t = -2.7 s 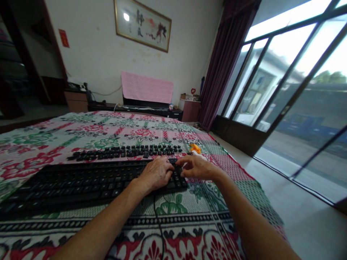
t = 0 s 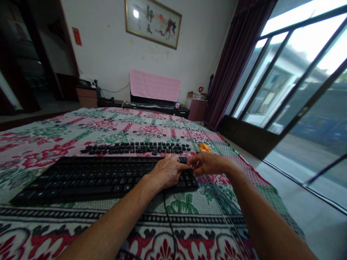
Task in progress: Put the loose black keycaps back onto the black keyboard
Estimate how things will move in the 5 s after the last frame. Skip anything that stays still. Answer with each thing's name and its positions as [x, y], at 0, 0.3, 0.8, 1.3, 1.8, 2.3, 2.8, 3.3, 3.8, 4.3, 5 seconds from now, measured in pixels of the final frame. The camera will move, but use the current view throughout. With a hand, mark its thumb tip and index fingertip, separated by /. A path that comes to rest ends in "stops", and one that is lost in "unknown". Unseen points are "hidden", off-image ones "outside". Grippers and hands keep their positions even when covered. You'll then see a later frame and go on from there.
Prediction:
left hand: [185, 171]/[191, 169] [185, 171]/[191, 170] [184, 171]/[192, 169] [183, 171]/[190, 166] [184, 171]/[188, 168] [184, 171]/[188, 168] [184, 171]/[187, 169] [185, 171]/[187, 167] [184, 172]/[191, 170] [184, 172]/[192, 171] [183, 172]/[184, 164]

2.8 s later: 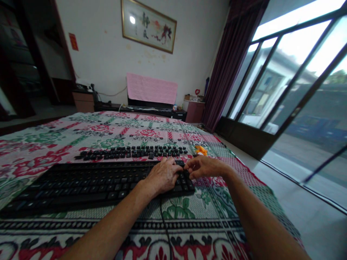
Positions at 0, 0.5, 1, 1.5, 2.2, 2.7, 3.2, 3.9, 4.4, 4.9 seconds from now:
black keyboard: [105, 186] [105, 186] [105, 186] [104, 183] [108, 180] [103, 183] [104, 182] [105, 183] [122, 179] [120, 181]
left hand: [180, 174]/[184, 172] [181, 174]/[184, 171] [181, 175]/[187, 174] [181, 176]/[188, 175] [179, 176]/[180, 167] [178, 175]/[176, 166] [178, 175]/[177, 167] [177, 174]/[177, 165] [127, 129]/[129, 133] [61, 157]/[63, 163]
right hand: [193, 178]/[186, 174] [192, 177]/[185, 173] [191, 176]/[186, 173] [191, 177]/[187, 176] [191, 178]/[188, 176] [189, 177]/[184, 174] [189, 177]/[185, 174] [190, 172]/[190, 176] [185, 160]/[188, 171] [185, 160]/[188, 172]

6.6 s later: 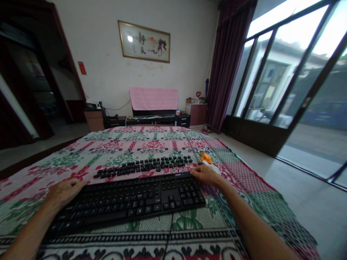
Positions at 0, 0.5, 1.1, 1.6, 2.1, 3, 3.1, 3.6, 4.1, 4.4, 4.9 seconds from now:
black keycap: hidden hidden [184, 162] [183, 164] [186, 161] [191, 182] stops
left hand: [86, 180]/[81, 188] [87, 179]/[82, 185] [96, 170]/[93, 173] stops
right hand: [191, 171]/[196, 181] [191, 172]/[195, 180] [187, 164]/[184, 164] [186, 166]/[184, 166] [188, 165]/[187, 164] [195, 186]/[193, 183] [195, 186]/[193, 183] [194, 187]/[194, 184] [193, 185]/[192, 184] stops

